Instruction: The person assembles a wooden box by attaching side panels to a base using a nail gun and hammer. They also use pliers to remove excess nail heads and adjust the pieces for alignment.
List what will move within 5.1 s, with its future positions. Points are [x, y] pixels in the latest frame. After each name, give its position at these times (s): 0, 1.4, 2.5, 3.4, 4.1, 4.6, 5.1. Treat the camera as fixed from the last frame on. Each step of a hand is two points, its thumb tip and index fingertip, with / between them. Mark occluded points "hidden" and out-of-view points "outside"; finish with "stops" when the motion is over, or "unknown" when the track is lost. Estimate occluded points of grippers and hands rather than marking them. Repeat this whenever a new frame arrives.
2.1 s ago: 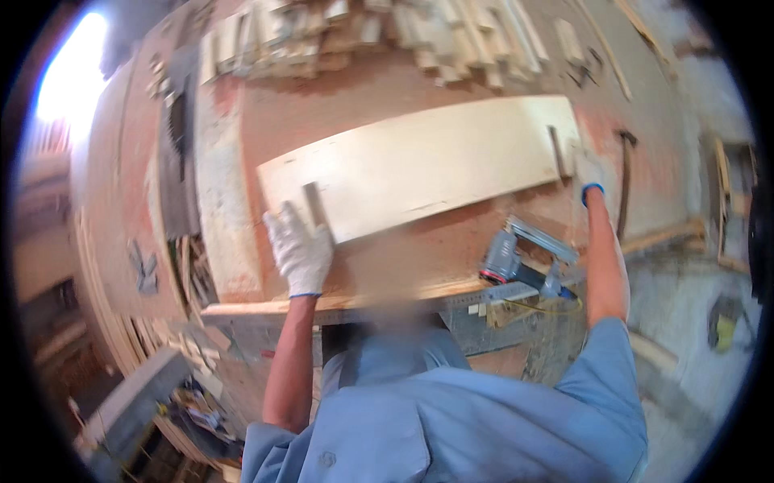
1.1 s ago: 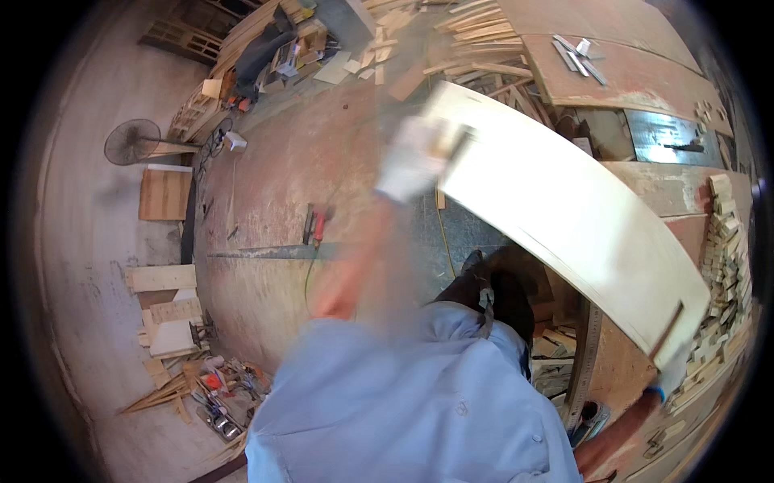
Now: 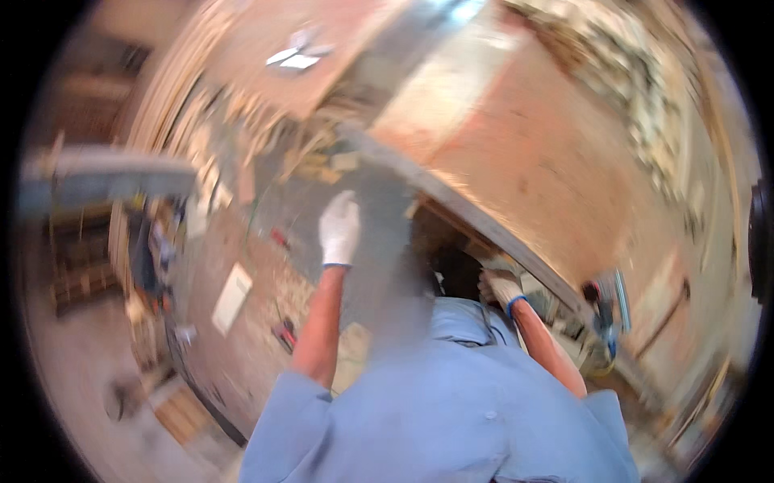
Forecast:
curved plywood panel with two slots: hidden [527, 346] [567, 386] [594, 253] [598, 235] [632, 228] [608, 228]
left hand: [355, 207]/[354, 198] [537, 171]/[510, 160] [513, 201]/[510, 196] [554, 259]/[564, 233] [549, 261]/[570, 244] [609, 218]/[622, 209] [587, 228]/[605, 223]
right hand: [483, 272]/[484, 281] [463, 334]/[459, 335] [565, 415]/[562, 408] [480, 247]/[468, 252] [621, 340]/[618, 338] [637, 327]/[639, 338] [632, 332]/[627, 339]

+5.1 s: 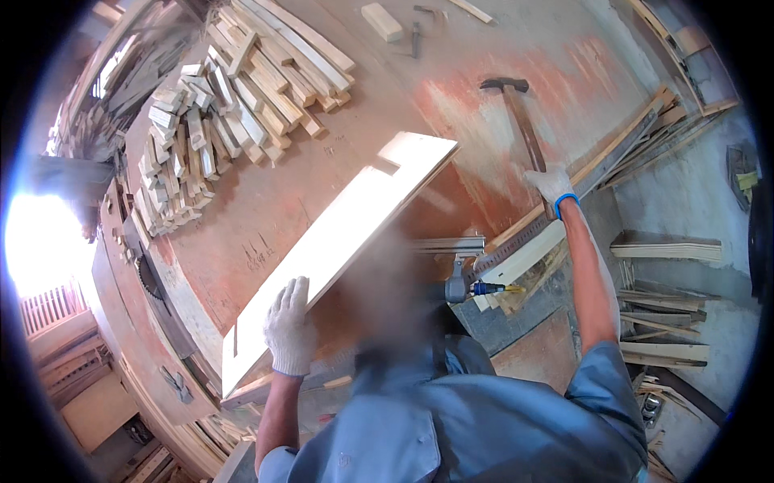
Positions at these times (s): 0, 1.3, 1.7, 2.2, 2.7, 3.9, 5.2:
curved plywood panel with two slots: [333, 242] [298, 187] [320, 227] [329, 241] [327, 231] [307, 281] [307, 281]
claw hammer with wooden handle: [526, 130] [490, 176] [503, 186] [492, 183] [485, 172] [468, 176] [468, 176]
left hand: [300, 310]/[302, 280] [243, 251]/[235, 241] [270, 283]/[262, 272] [279, 305]/[277, 284] [276, 295]/[272, 278] [363, 363]/[359, 353] [350, 407]/[356, 404]
right hand: [528, 171]/[537, 177] [493, 215]/[495, 224] [501, 235]/[502, 243] [494, 233]/[492, 241] [486, 219]/[489, 227] [379, 288]/[377, 279] [181, 360]/[175, 352]

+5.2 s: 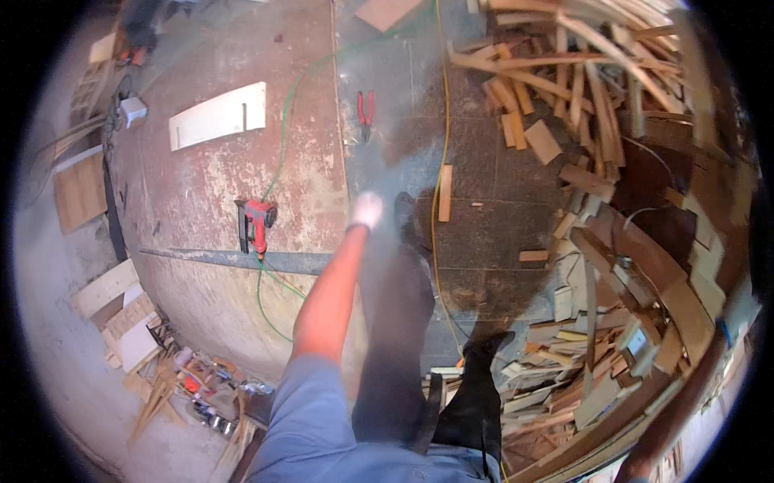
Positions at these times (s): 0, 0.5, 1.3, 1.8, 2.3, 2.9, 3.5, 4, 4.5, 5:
curved plywood panel with two slots: [614, 435] [614, 435] [614, 435] [614, 435] [614, 435] [614, 435] [609, 440] [634, 449] [630, 461] [629, 467]
red-handled pliers: [365, 115] [364, 107] [555, 246] hidden outside outside outside outside stops
left hand: [381, 199]/[378, 205] [368, 129]/[355, 130] [491, 274]/[481, 260] outside [607, 447]/[594, 439] [581, 481]/[577, 469] [614, 452]/[613, 443] [585, 479]/[582, 472] outside outside

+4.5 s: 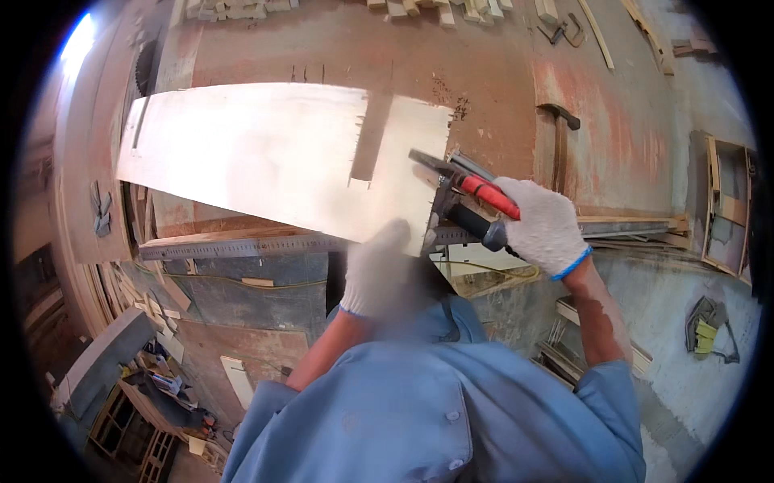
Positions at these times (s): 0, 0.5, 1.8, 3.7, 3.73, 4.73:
curved plywood panel with two slots: [278, 151] [284, 144] [268, 161] [201, 147] [208, 140] [245, 161]
red-handled pliers: [466, 182] [472, 168] [500, 189] [588, 104] stops
left hand: [403, 222]/[412, 209] [406, 230]/[414, 227] [388, 256]/[393, 240] [149, 158]/[162, 153] [153, 155]/[165, 153] [199, 225]/[194, 224]
right hand: [506, 209]/[496, 183] [511, 211]/[503, 169] [519, 220]/[503, 213] [498, 161]/[512, 149] [523, 160]/[539, 151] [544, 176]/[555, 178]

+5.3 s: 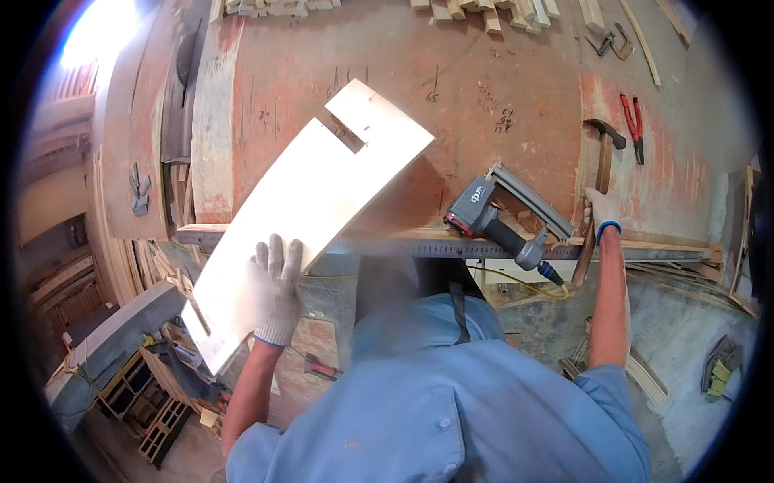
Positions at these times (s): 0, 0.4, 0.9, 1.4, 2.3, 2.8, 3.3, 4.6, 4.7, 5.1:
curved plywood panel with two slots: [302, 211] [284, 232] [285, 230] [283, 230] [289, 229] stops
claw hammer with wooden handle: [601, 184] [611, 181] [442, 215] [431, 201] [448, 170] [459, 158] [475, 130] [440, 137] [447, 127] [451, 122]
left hand: [278, 283]/[290, 243] [252, 294]/[268, 266] [264, 286]/[277, 261] [266, 283]/[277, 259] [262, 289]/[274, 265] stops
right hand: [586, 187]/[588, 195] [583, 210]/[587, 217] [430, 262]/[432, 263] [422, 240]/[427, 243] [489, 179]/[487, 166] [491, 175]/[493, 162] [494, 155]/[501, 147] [476, 161]/[482, 151] stops

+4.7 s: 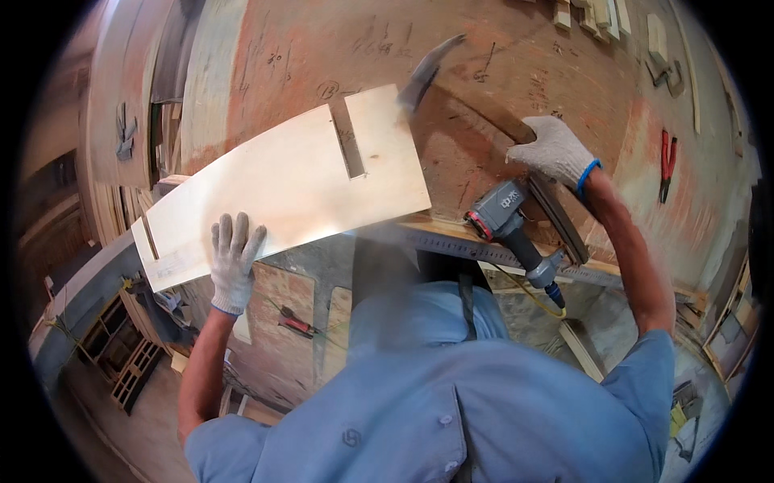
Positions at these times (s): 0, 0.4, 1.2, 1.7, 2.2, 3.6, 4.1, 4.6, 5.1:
curved plywood panel with two slots: [287, 184] [286, 181] [294, 171] [279, 212] [282, 205] stops
claw hammer with wooden handle: [486, 109] [492, 105] [508, 107] [491, 285] [492, 233] [481, 212] [491, 201] [451, 294] [451, 289]
left hand: [241, 252]/[262, 225] [242, 248]/[263, 221] [256, 235]/[270, 218] [240, 260]/[256, 247] stops
right hand: [512, 154]/[518, 144] [510, 154]/[518, 146] [530, 177]/[545, 168] [468, 319]/[474, 318] [488, 301]/[510, 288] [503, 280]/[523, 275] [504, 272]/[522, 258] [503, 296]/[498, 286] [482, 301]/[485, 289]

